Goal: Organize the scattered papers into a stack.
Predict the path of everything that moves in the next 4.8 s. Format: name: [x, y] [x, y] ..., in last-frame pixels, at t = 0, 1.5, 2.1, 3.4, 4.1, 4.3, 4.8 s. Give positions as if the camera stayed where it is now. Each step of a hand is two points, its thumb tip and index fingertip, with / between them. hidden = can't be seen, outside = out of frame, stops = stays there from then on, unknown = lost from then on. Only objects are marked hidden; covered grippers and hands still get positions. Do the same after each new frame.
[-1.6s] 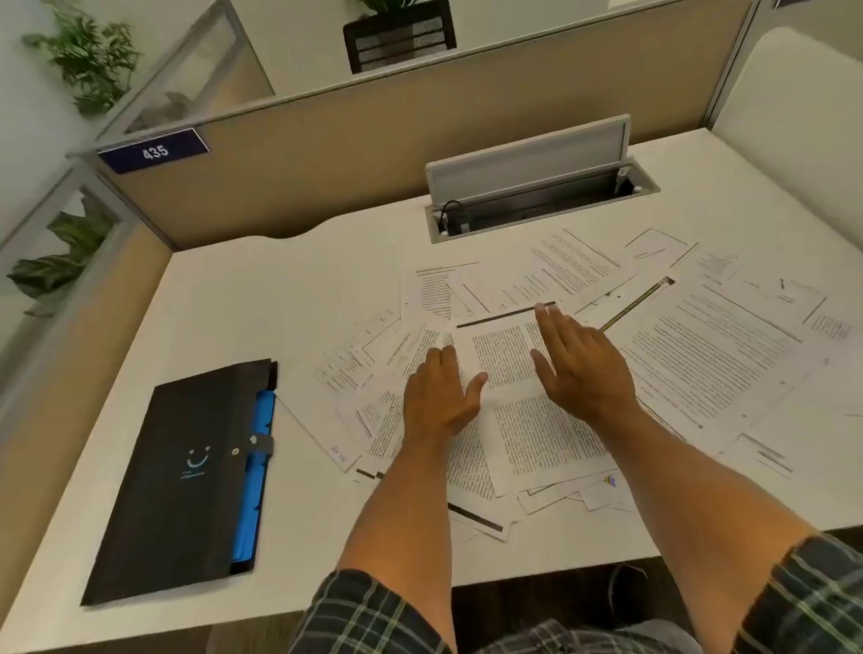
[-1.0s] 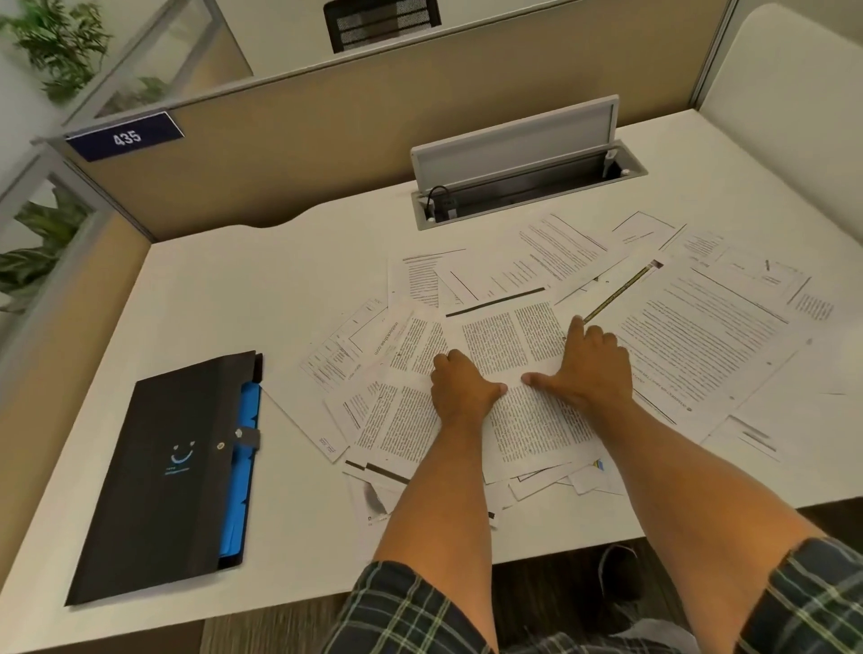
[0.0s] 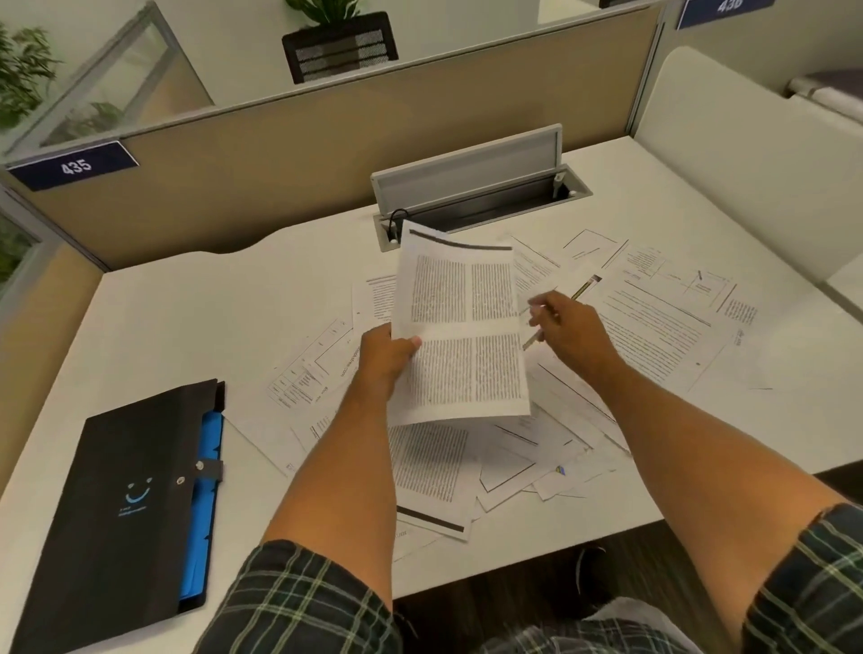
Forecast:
two-column text sheet with dark header bar: [461, 329] [471, 381] [472, 381] [464, 385] [469, 351] [478, 358] [481, 371]
single-column text sheet: [647, 330] [647, 330] [636, 340] [459, 334] [456, 319] [459, 304] [485, 307]
left hand: [417, 340]/[406, 327] [430, 386]/[428, 377] [432, 384]/[429, 378] [430, 353]/[428, 349] [425, 325]/[424, 319] [405, 310]/[425, 322] [403, 338]/[427, 360]
right hand: [534, 308]/[529, 306] [528, 378]/[572, 352] [566, 372]/[567, 345] [503, 333]/[529, 314] [509, 282]/[507, 288] [519, 267]/[517, 266] [551, 264]/[549, 269]

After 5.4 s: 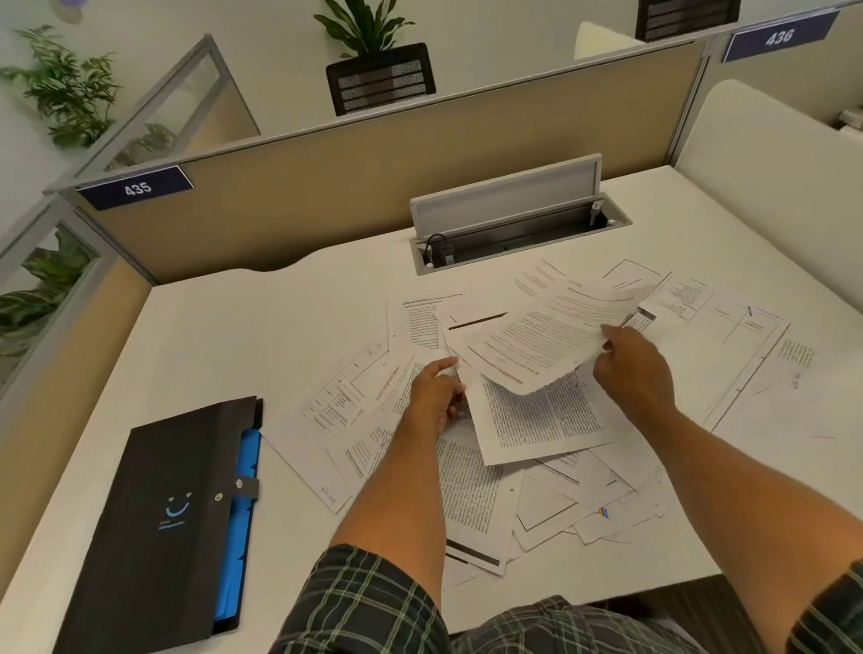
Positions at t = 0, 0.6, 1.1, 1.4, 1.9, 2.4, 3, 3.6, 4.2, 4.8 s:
two-column text sheet with dark header bar: [523, 387] [499, 391] [476, 397] [474, 396] hidden hidden hidden hidden hidden hidden
single-column text sheet: [539, 337] [522, 360] [530, 408] [517, 407] [521, 368] [512, 330] [576, 363] [564, 372] [570, 368] [565, 362]
two-column text sheet with dark footer bar: [468, 475] [468, 475] [468, 475] [468, 475] [468, 475] [468, 475] [458, 460] [453, 448] [435, 379] [489, 391]
densely printed text sheet: hidden hidden hidden hidden hidden hidden hidden [424, 372] [394, 345] [437, 309]
left hand: [459, 396]/[461, 366] [422, 358]/[443, 371] [462, 366]/[472, 368] [463, 383]/[462, 371] [461, 344]/[458, 333] [480, 354]/[470, 336] [443, 423]/[390, 406] [421, 403]/[405, 398] [386, 352]/[389, 353] [418, 337]/[418, 349]
right hand: [612, 349]/[603, 336] [532, 378]/[543, 377] [477, 375]/[493, 388] [504, 379]/[506, 350] [543, 339]/[547, 328] [534, 348]/[541, 319] [604, 371]/[610, 364] [607, 373]/[602, 375] [610, 370]/[607, 371] [562, 327]/[539, 342]

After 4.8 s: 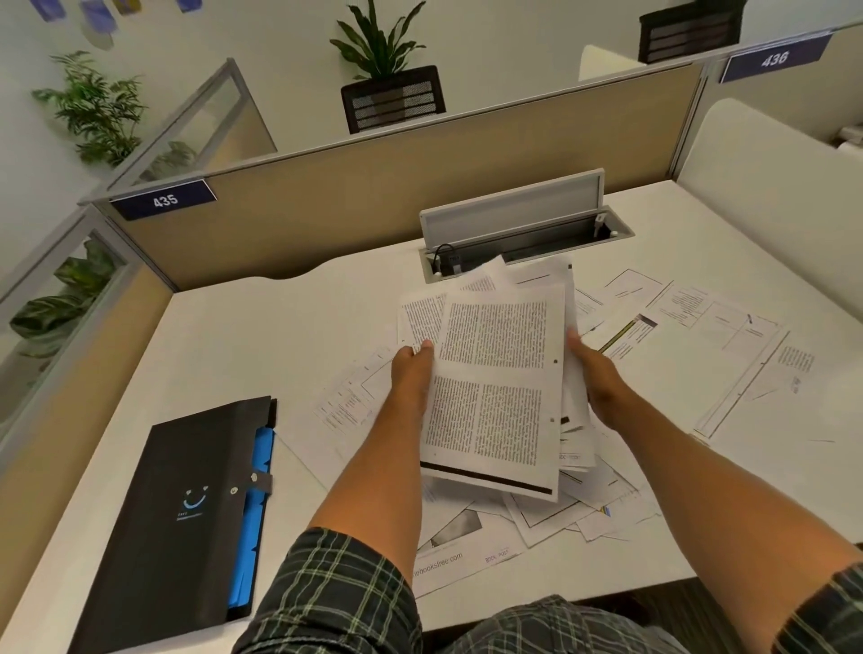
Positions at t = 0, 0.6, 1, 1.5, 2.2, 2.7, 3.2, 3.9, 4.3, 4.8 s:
two-column text sheet with dark footer bar: [494, 388] [502, 390] [503, 309] [502, 283] [496, 340] [502, 348] [507, 433] [493, 431] [466, 408] [453, 398]
densely printed text sheet: [445, 313] [457, 289] [466, 217] [465, 192] hidden hidden hidden hidden hidden hidden
left hand: [426, 340]/[426, 352] [468, 356]/[462, 345] [473, 297]/[463, 281] [470, 270]/[463, 244] [471, 351]/[462, 329] [478, 352]/[469, 342] [464, 416]/[457, 411] [451, 419]/[449, 410] [427, 411]/[428, 400] [423, 409]/[423, 399]
right hand: [564, 331]/[542, 345] [537, 357]/[537, 349] [529, 287]/[532, 268] [536, 258]/[542, 230] [526, 340]/[529, 330] [519, 354]/[519, 335] [555, 420]/[560, 400] [558, 425]/[575, 381] [544, 427]/[570, 374] [560, 396]/[567, 378]

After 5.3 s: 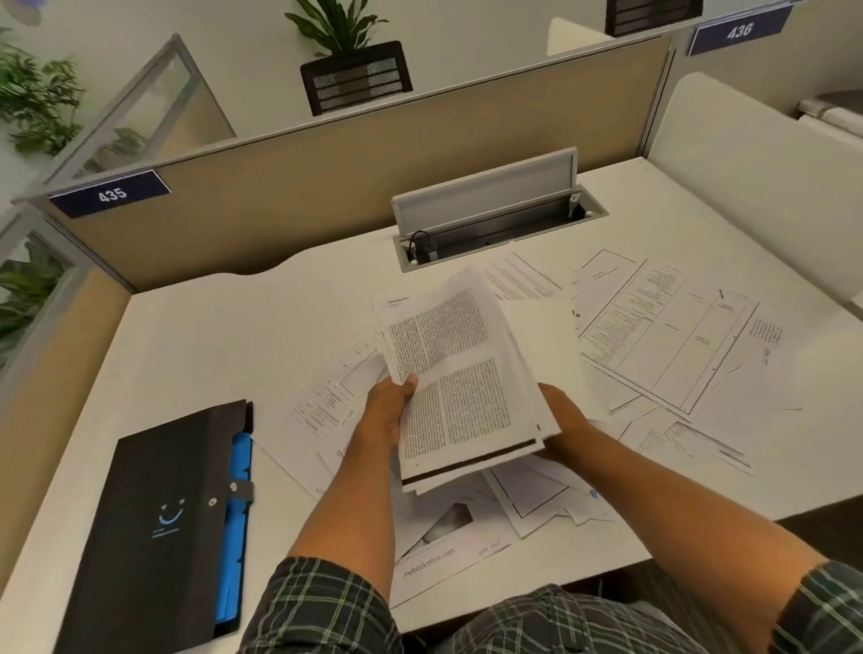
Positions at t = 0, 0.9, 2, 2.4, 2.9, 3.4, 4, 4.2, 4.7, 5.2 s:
two-column text sheet with dark footer bar: [456, 380] [470, 317] [495, 339] [572, 301] [593, 336] [586, 340] [581, 348] [575, 361] [557, 367] [539, 320]
white sheet with thin lines: [542, 440] [542, 440] [542, 440] [542, 440] [542, 440] [536, 401] [516, 375] [499, 365] [505, 401] [521, 376]
left hand: [418, 381]/[421, 374] [422, 323]/[420, 308] [457, 341]/[456, 333] [465, 388]/[455, 388] [509, 423]/[459, 389] [513, 422]/[481, 401] [489, 370]/[488, 349] [473, 369]/[478, 359] [514, 354]/[515, 361] [510, 324]/[509, 302]
right hand: [509, 425]/[514, 412] [553, 292]/[558, 287] [523, 345]/[525, 320] [599, 317]/[608, 317] [617, 356]/[623, 350] [611, 356]/[616, 350] [606, 362]/[614, 352] [601, 368]/[610, 355] [580, 371]/[584, 359] [593, 311]/[581, 298]

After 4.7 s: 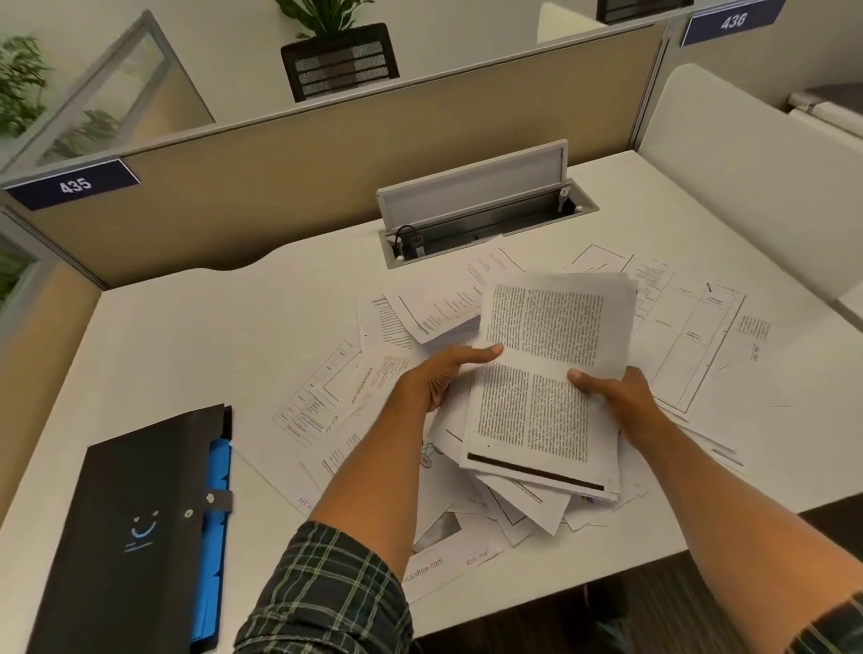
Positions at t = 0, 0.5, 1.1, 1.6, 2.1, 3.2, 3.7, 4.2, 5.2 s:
two-column text sheet with dark footer bar: [546, 371] [528, 323] [480, 323] [486, 348] [484, 344] [531, 370] stops
white sheet with thin lines: [492, 432] [504, 397] hidden hidden hidden hidden hidden hidden hidden
sheet with short lists and paragraphs: [456, 294] [456, 294] [456, 294] [456, 294] [456, 294] [456, 294] [456, 294] [425, 299] [405, 304]
left hand: [503, 359]/[504, 364] [499, 330]/[498, 305] [452, 338]/[445, 311] [461, 358]/[456, 331] [459, 348]/[450, 333] [450, 395]/[440, 360] [445, 387]/[424, 357] [402, 312]/[396, 326] [386, 360]/[381, 356]
right hand: [570, 376]/[573, 361] [584, 315]/[572, 300] [516, 302]/[520, 268] [510, 343]/[512, 314] [514, 363]/[512, 334] [562, 381]/[561, 369] [559, 379]/[558, 369] [558, 379]/[559, 367] [562, 378]/[566, 367]

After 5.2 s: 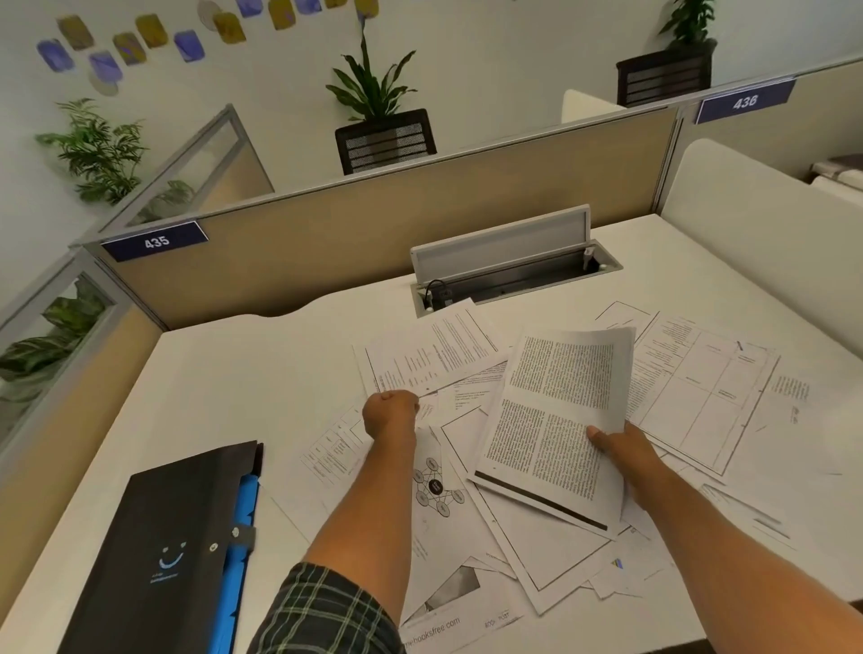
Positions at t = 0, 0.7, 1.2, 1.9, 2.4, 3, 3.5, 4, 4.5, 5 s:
two-column text sheet with dark footer bar: [556, 415] [555, 421] [554, 418] [553, 420] [553, 420] [558, 415] [572, 361] [545, 364] [535, 367] [504, 377]
sheet with short lists and paragraphs: [431, 351] [429, 353] [429, 353] [432, 350] [429, 346] [438, 368] [443, 339] [450, 385] [445, 397] [443, 425]
left hand: [412, 405]/[407, 400] [424, 430]/[410, 416] [417, 412]/[402, 402] [400, 402]/[390, 400] [381, 397]/[392, 394] [395, 340]/[389, 343] [411, 308]/[412, 293] [467, 332]/[474, 309] [447, 310]/[460, 317] [486, 357]/[473, 338]
right hand: [587, 431]/[592, 421] [585, 434]/[588, 423] [585, 434]/[587, 423] [584, 433]/[585, 423] [583, 433]/[586, 425] [588, 431]/[589, 422] [592, 394]/[593, 376] [554, 381]/[559, 365] [555, 380]/[560, 366] [546, 375]/[574, 341]

